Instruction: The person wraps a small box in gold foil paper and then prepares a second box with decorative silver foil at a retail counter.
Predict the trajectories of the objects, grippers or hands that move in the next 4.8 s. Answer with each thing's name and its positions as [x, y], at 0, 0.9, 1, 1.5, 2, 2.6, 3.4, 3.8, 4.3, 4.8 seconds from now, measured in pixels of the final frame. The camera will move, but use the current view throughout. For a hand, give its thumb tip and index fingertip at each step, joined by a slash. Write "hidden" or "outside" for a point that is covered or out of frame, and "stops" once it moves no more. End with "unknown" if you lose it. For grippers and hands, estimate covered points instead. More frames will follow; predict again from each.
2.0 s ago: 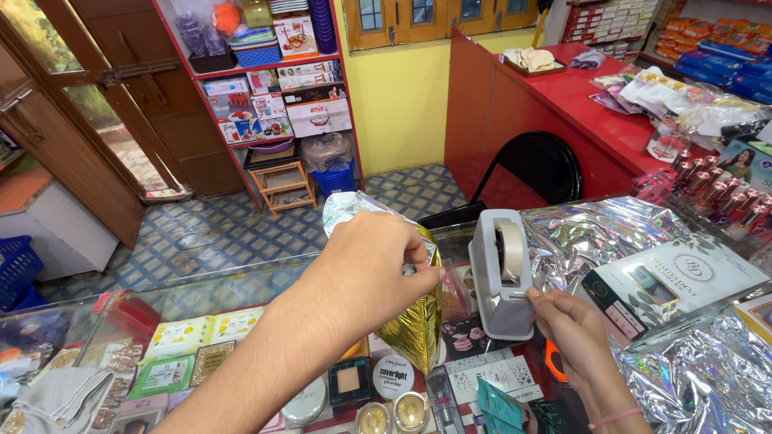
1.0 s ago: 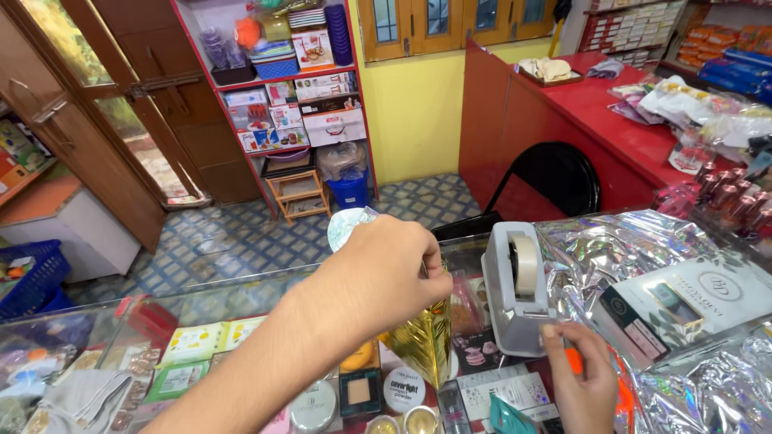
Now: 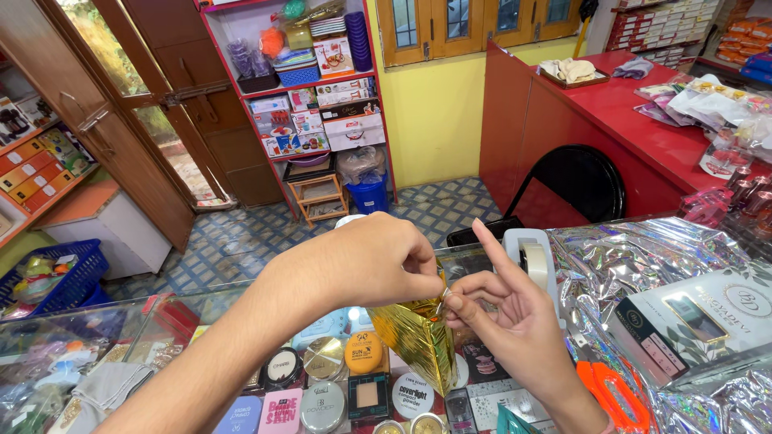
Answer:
box wrapped in gold foil: [413, 319] [410, 315] [412, 314] [411, 316] [405, 315] [407, 315] [409, 311] [414, 303] [412, 311] [407, 301]
left hand: [434, 292]/[417, 290] [448, 270]/[412, 285] [466, 267]/[410, 281] [441, 293]/[413, 284] [433, 288]/[414, 282] [433, 289]/[414, 284] [440, 284]/[422, 281] [433, 293]/[425, 286] [412, 316]/[428, 279] [431, 274]/[427, 235]
right hand: [456, 302]/[479, 227] [475, 330]/[491, 323] [499, 299]/[515, 293] [473, 305]/[491, 303] [460, 301]/[479, 295] [446, 298]/[474, 295] [432, 330]/[469, 271] [418, 325]/[464, 276] [412, 327]/[460, 281] [402, 325]/[453, 285]

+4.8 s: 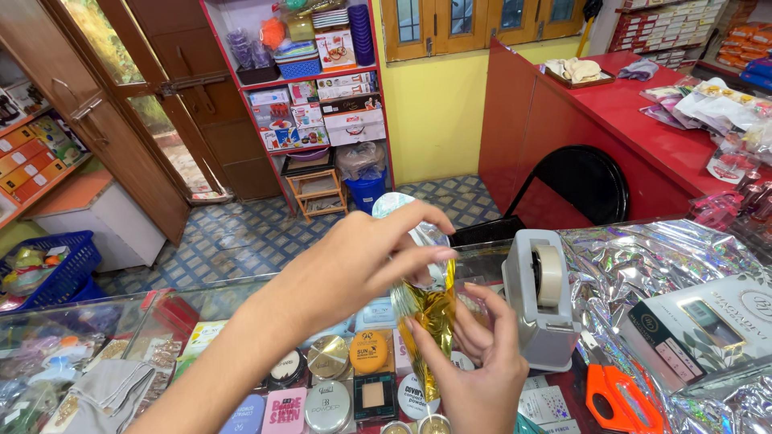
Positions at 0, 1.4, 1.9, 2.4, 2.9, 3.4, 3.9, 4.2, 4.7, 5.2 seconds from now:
box wrapped in gold foil: [422, 301] [394, 298] [392, 310] [433, 297] [437, 305] [443, 312] [443, 314] [443, 318] [450, 323] [448, 334]
left hand: [452, 274]/[446, 234] [427, 333]/[380, 227] [360, 295]/[346, 230] [389, 295]/[360, 263] [393, 304]/[382, 273] [392, 322]/[389, 292] [388, 299]/[397, 258] [390, 296]/[374, 219] [393, 294]/[401, 280] [388, 292]/[404, 285]
right hand: [414, 325]/[467, 285] [394, 369]/[458, 310] [432, 288]/[464, 230] [472, 291]/[505, 242] [487, 297]/[492, 262] [507, 299]/[496, 280] [508, 295]/[495, 289] [506, 298]/[502, 229] [506, 292]/[492, 254] [514, 297]/[495, 292]

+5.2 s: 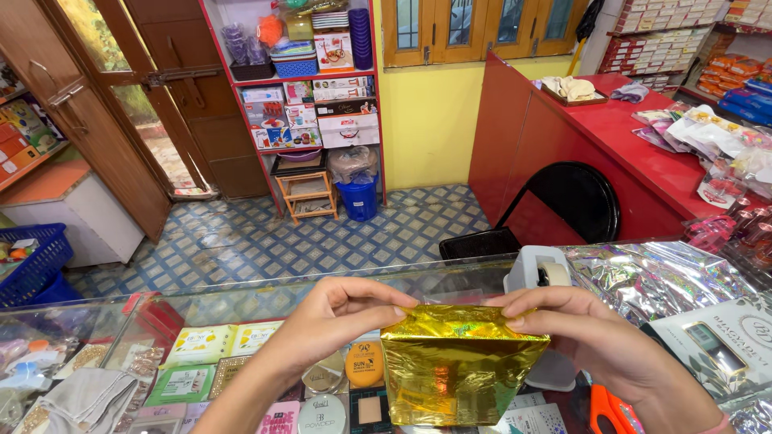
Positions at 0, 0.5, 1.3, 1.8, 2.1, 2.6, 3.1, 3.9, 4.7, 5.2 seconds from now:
box wrapped in gold foil: [457, 359] [457, 361] [454, 365] [426, 332] [431, 330] [436, 339] stops
left hand: [397, 314]/[412, 306] [391, 325]/[411, 306] [399, 361]/[406, 333] [408, 336]/[401, 310] [430, 318]/[427, 301] [430, 343]/[462, 260] [435, 336]/[470, 266] [430, 335]/[465, 252] stops
right hand: [524, 322]/[504, 315] [529, 329]/[507, 310] [519, 348]/[527, 328] [468, 274]/[475, 257] [479, 273]/[474, 259] [483, 278]/[473, 256] [487, 277]/[477, 256] [608, 361]/[615, 346] [566, 328]/[568, 338] [569, 337]/[571, 340]

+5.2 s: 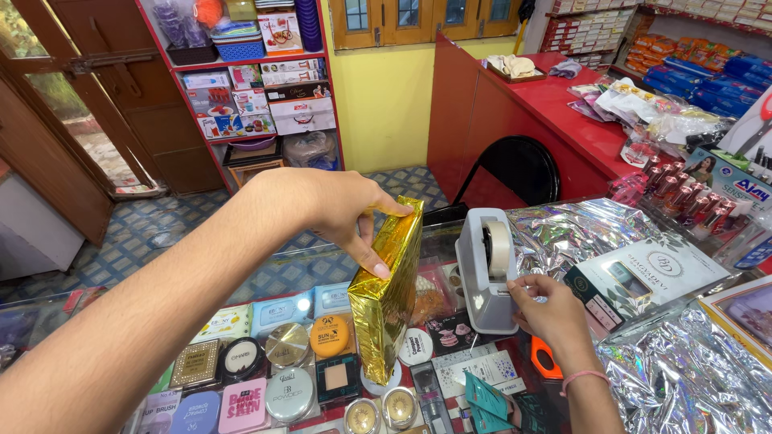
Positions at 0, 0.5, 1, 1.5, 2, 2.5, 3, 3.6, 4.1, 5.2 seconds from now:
strip of clear tape: [502, 288] [504, 290] [504, 289] [511, 307] [509, 305] [508, 302] [508, 300] [505, 302] [491, 322] [411, 261]
right hand: [512, 285]/[514, 289] [513, 283]/[511, 291] [518, 285]/[514, 292] [526, 310]/[515, 313] [516, 314]/[508, 315] [515, 309]/[508, 313] [514, 311]/[507, 312] [509, 314]/[500, 315] [500, 328]/[493, 324] [425, 263]/[415, 270]

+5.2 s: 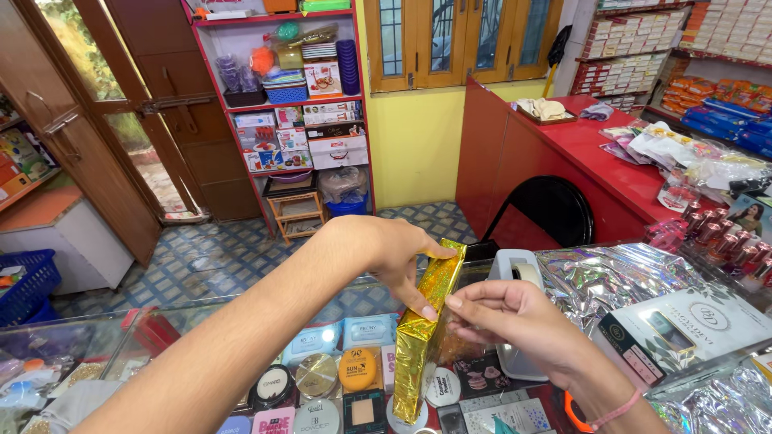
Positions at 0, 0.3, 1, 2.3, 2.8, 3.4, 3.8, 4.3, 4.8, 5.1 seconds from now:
strip of clear tape: [446, 299] [439, 295] [447, 304] [443, 309] [440, 312] [430, 322] hidden hidden hidden hidden
left hand: [423, 326]/[452, 251] [427, 328]/[453, 254] [437, 322]/[455, 254] [422, 317]/[453, 250] [414, 320]/[449, 250] [428, 312]/[448, 251] [407, 314]/[436, 249] [414, 314]/[442, 248] stops
right hand: [461, 302]/[450, 309] [451, 295]/[449, 308] [451, 302]/[456, 310] [466, 296]/[464, 279] [457, 310]/[467, 290] [432, 323]/[454, 312] [569, 341]/[573, 338] [547, 330]/[549, 335] [548, 330]/[547, 333] [557, 333]/[551, 337]

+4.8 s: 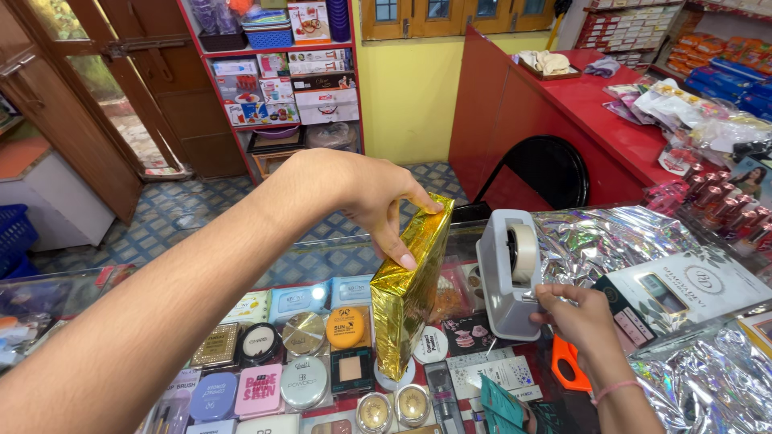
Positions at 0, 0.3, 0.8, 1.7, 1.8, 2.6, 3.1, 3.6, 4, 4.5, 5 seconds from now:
strip of clear tape: [526, 297] [531, 298] [537, 310] [533, 311] [532, 310] stops
right hand: [540, 291]/[538, 295] [548, 295]/[541, 298] [550, 323]/[537, 324] [541, 324]/[531, 320] [538, 324]/[529, 320] [535, 319]/[530, 322] [536, 318]/[530, 320] [530, 319]/[526, 318] [529, 320]/[526, 322] [538, 322]/[536, 321] [531, 317]/[525, 316]

